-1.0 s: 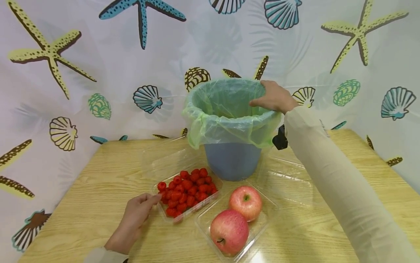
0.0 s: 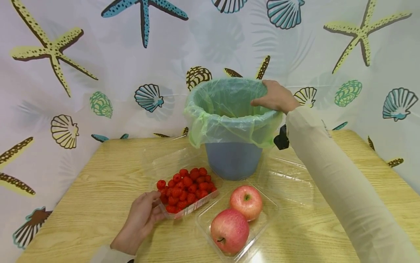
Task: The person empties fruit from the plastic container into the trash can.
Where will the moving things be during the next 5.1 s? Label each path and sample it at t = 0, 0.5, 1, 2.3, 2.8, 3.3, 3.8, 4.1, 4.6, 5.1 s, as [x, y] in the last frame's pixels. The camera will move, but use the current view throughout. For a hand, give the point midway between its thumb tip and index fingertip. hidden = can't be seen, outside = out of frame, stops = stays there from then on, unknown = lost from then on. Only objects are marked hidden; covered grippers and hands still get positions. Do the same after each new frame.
clear plastic raspberry container: [188, 194] [190, 196] [189, 197] [154, 172] [146, 162] [139, 147] [133, 131] [137, 120] [149, 109] [166, 103]
pile of red raspberries: [186, 190] [189, 192] [188, 193] [152, 168] [145, 158] [138, 144] [132, 128] [136, 115] [148, 104] [165, 98]
left hand: [156, 187] [160, 191] [157, 196] [129, 176] [122, 165] [114, 151] [109, 135] [112, 123] [121, 111] [134, 103]

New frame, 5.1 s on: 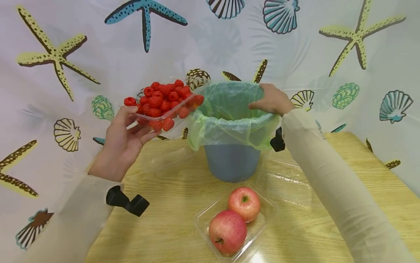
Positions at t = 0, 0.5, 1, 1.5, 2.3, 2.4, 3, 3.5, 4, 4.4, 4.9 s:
clear plastic raspberry container: [166, 107] [191, 100] [209, 98] [212, 100] [215, 100] [216, 101] [217, 101] [216, 97] [217, 92] stops
pile of red raspberries: [165, 102] [189, 96] [206, 94] [210, 99] [214, 102] [215, 104] [221, 110] [219, 107] [221, 102] [221, 100] [224, 103]
left hand: [135, 106] [159, 99] [180, 95] [185, 94] [193, 91] [197, 91] [198, 96] [198, 94] [202, 82] [204, 79] [203, 78]

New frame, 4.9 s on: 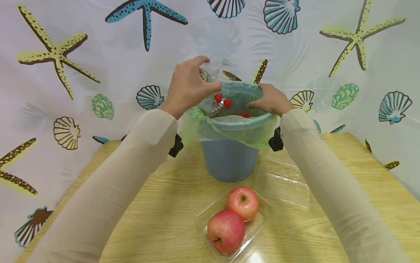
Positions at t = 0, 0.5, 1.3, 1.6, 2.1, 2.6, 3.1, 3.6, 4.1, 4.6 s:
clear plastic raspberry container: [217, 89] [213, 90] [200, 91] [190, 88] [165, 93] [145, 103] [125, 125] [136, 151] [152, 167] [169, 176]
pile of red raspberries: [224, 102] [243, 115] stops
left hand: [203, 77] [202, 78] [169, 77] [161, 79] [139, 85] [120, 98] [104, 118] [110, 141] [124, 156] [143, 166]

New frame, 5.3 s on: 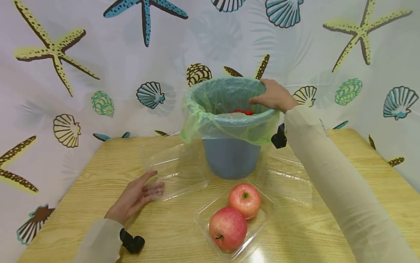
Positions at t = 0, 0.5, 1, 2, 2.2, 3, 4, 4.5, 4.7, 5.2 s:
clear plastic container with two apples: [236, 218] [236, 218] [236, 218] [236, 218] [236, 218] [236, 218] [236, 218] [231, 212] stops
left hand: [149, 167] [146, 169] [141, 171] [127, 159] [131, 161] [158, 181] [187, 208] [188, 202] [189, 206] [192, 202]

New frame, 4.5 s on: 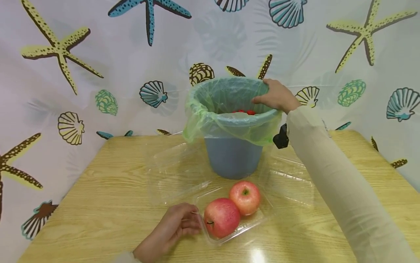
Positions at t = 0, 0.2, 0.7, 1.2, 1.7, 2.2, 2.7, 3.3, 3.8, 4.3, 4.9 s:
clear plastic container with two apples: [232, 211] [233, 211] [234, 208] [235, 208] [234, 208] [235, 210] [238, 214] [227, 206] [207, 194] [188, 188] [162, 180]
left hand: [189, 200] [191, 205] [194, 200] [193, 198] [196, 197] [201, 201] [203, 209] [188, 206] [170, 196] [152, 193] [132, 188]

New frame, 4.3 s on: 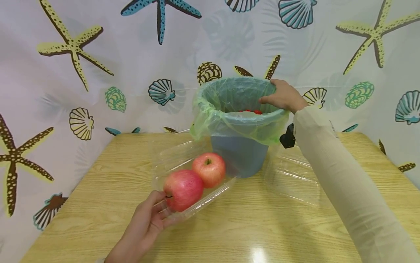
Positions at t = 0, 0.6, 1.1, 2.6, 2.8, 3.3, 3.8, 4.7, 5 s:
clear plastic container with two apples: [194, 185] [169, 177] [157, 168] [151, 123] [151, 116] [163, 99] [184, 91] [212, 81] [217, 82]
left hand: [160, 188] [140, 183] [133, 175] [133, 129] [132, 124] [139, 108] [158, 98] [186, 84] [187, 80]

